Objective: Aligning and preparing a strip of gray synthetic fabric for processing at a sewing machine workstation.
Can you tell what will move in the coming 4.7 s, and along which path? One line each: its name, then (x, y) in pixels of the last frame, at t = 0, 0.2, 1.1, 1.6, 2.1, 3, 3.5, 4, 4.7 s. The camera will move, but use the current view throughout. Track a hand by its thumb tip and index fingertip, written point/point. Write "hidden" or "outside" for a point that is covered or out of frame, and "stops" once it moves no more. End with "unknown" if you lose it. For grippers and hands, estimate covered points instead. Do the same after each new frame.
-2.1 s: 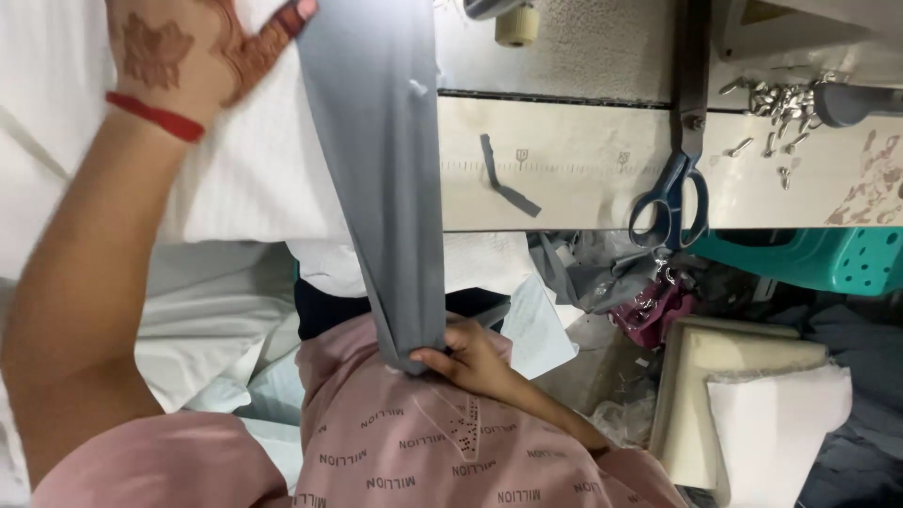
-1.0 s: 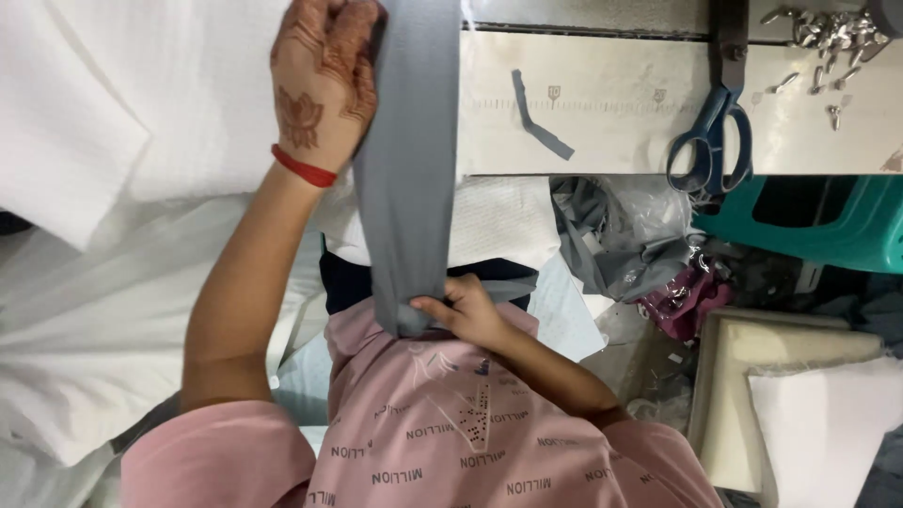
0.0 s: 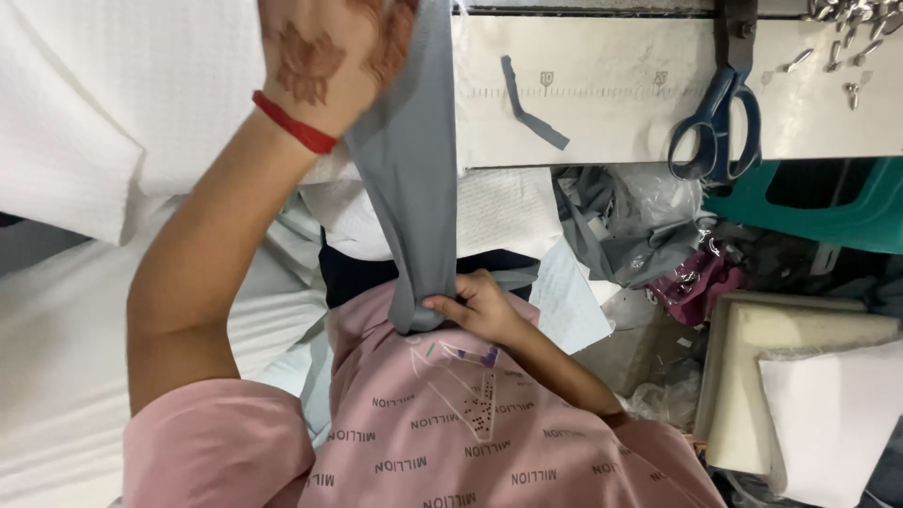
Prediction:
long gray fabric strip: (416, 162) (413, 172) (399, 149) (390, 124) (406, 133) (405, 134) (420, 187) (424, 140) (427, 107)
white quilted fabric panel: (154, 100) (155, 102) (143, 65) (122, 68) (129, 75) (144, 89) (142, 99) (134, 83) (149, 50)
right hand: (428, 304)/(427, 300) (437, 307)/(436, 304) (428, 286)/(426, 280) (420, 264)/(421, 259) (421, 283)/(416, 268) (438, 282)/(439, 278) (435, 272)/(446, 270) (466, 180)/(452, 139) (453, 183)/(453, 148)

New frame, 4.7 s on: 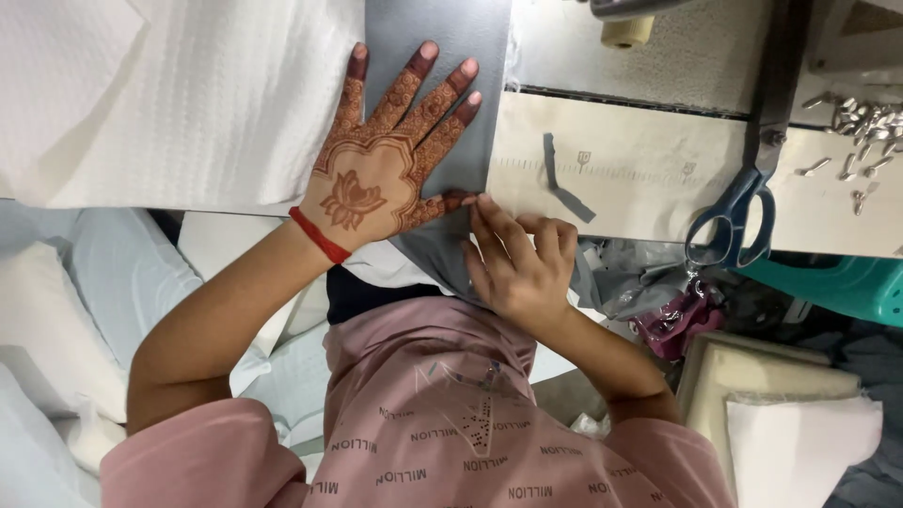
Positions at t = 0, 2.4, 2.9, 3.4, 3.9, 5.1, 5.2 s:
long gray fabric strip: (459, 162) (507, 108) (518, 123) (524, 133) (524, 129) (449, 139) (439, 135)
white quilted fabric panel: (183, 106) hidden (141, 53) stops
right hand: (472, 238)/(479, 207) (526, 55)/outside (534, 35)/outside (533, 65)/(544, 69) (529, 61)/(544, 68) (487, 112)/(502, 66) (471, 128)/(485, 78)

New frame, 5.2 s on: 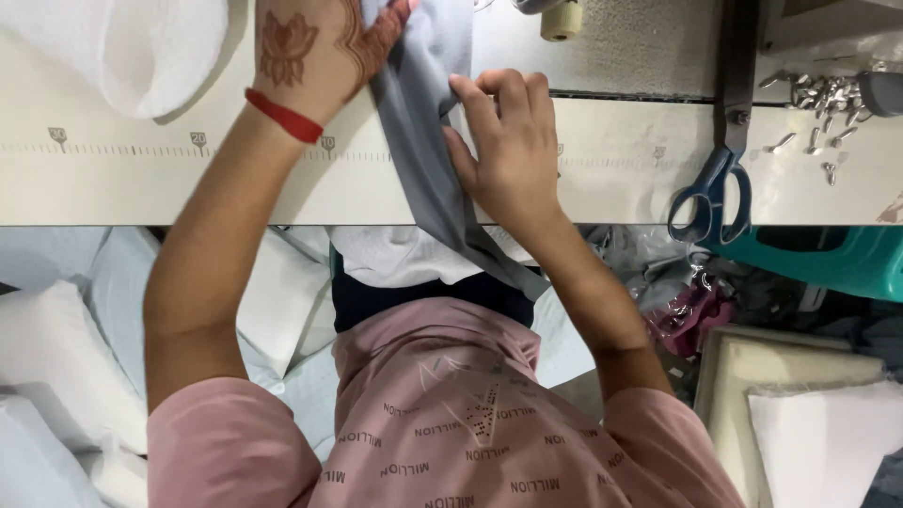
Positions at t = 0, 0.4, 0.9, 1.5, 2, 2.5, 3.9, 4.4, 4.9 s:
long gray fabric strip: (420, 134) (424, 107) (429, 107) (440, 123) (456, 139) (468, 136) (465, 141) stops
white quilted fabric panel: (127, 49) (127, 49) (127, 49) (127, 49) (159, 73) (180, 51) (176, 68) (178, 110) (180, 143)
small gray fabric scrap: hidden (559, 157) (537, 169) (537, 207) (537, 207) (537, 207) (537, 207) (537, 207) hidden
right hand: (450, 126)/(458, 77) (455, 148)/(445, 134) (445, 213)/(445, 192) (456, 259)/(449, 236) (482, 245)/(485, 216) (518, 71)/(503, 26) (517, 58)/outside (509, 58)/(502, 2) (521, 284)/(535, 267)

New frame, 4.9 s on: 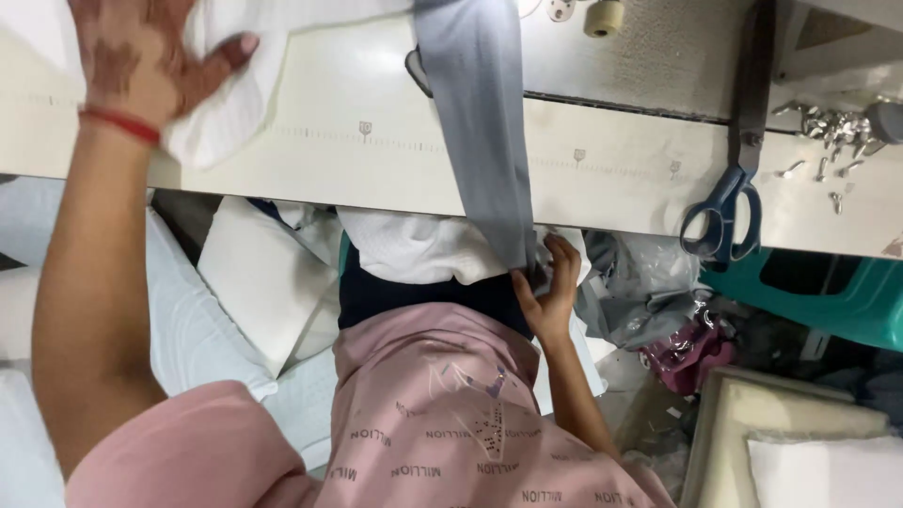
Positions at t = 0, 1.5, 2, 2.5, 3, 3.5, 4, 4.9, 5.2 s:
long gray fabric strip: (483, 127) (412, 170) (443, 193) (433, 177) (412, 161) (423, 189) (443, 183) (407, 158) (396, 167)
white quilted fabric panel: (219, 92) (173, 110) (209, 114) (216, 115) (170, 124) (210, 115) (229, 103) (235, 93) (184, 57)
left hand: (244, 43)/outside (388, 16)/(374, 12) (449, 55)/outside (456, 78)/(461, 13) (384, 53)/outside (435, 66)/(451, 6) (480, 80)/(475, 22) (275, 67)/(207, 14) (404, 8)/outside
right hand: (525, 266)/(540, 250) (444, 301)/(423, 302) (460, 304)/(440, 302) (473, 296)/(465, 309) (440, 313)/(429, 301) (427, 316)/(419, 303) (452, 303)/(446, 292) (435, 343)/(430, 330) (382, 338)/(371, 324)

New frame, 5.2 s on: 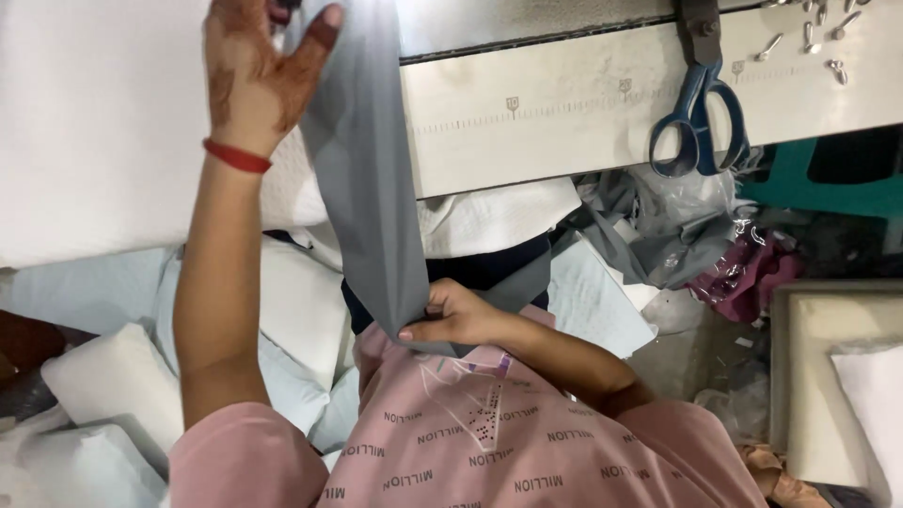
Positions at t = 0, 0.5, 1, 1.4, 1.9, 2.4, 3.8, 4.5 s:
long gray fabric strip: (367, 169) (379, 168) (394, 187) (449, 188) (439, 171) (418, 176) (402, 149) (408, 188)
white quilted fabric panel: (134, 127) (129, 130) (137, 139) (169, 139) (180, 151) (161, 155) (140, 143) (139, 168)
left hand: (321, 14)/outside outside (413, 49)/outside (451, 46)/outside (417, 36)/(408, 5) (375, 52)/(374, 19) (412, 54)/outside (349, 116)/(315, 80)
right hand: (406, 337)/(393, 326) (390, 340)/(377, 329) (431, 311)/(423, 301) (507, 314)/(495, 303) (491, 301)/(485, 289) (474, 325)/(460, 307) (464, 295)/(477, 292) (474, 334)/(458, 314)

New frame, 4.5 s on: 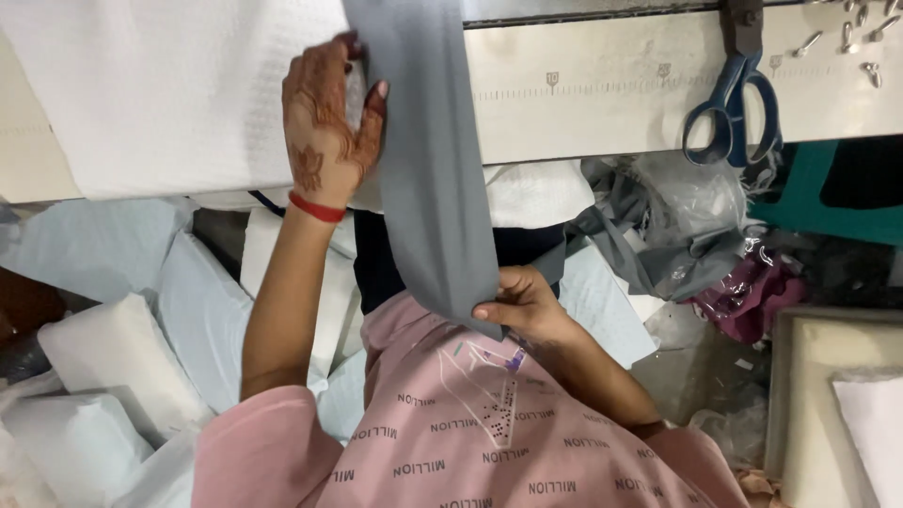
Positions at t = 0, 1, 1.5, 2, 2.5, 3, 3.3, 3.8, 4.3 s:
long gray fabric strip: (430, 162) (434, 129) (430, 145) (439, 129) (452, 162) (443, 149) (445, 140) (439, 121) (433, 111)
white quilted fabric panel: (176, 99) (214, 64) (177, 28) (178, 41) (195, 57) (172, 46) (169, 40) (154, 51) (145, 76)
left hand: (380, 83)/(351, 42) (251, 49)/outside (430, 57)/outside (404, 94)/(378, 13) (487, 105)/outside (474, 83)/outside (479, 56)/outside (469, 12)/outside outside
right hand: (479, 317)/(465, 295) (465, 288)/(455, 274) (438, 324)/(429, 302) (449, 302)/(448, 291) (469, 285)/(475, 281) (467, 285)/(478, 281) (468, 273)/(472, 266) (465, 251)/(470, 242) (466, 269)/(472, 267)

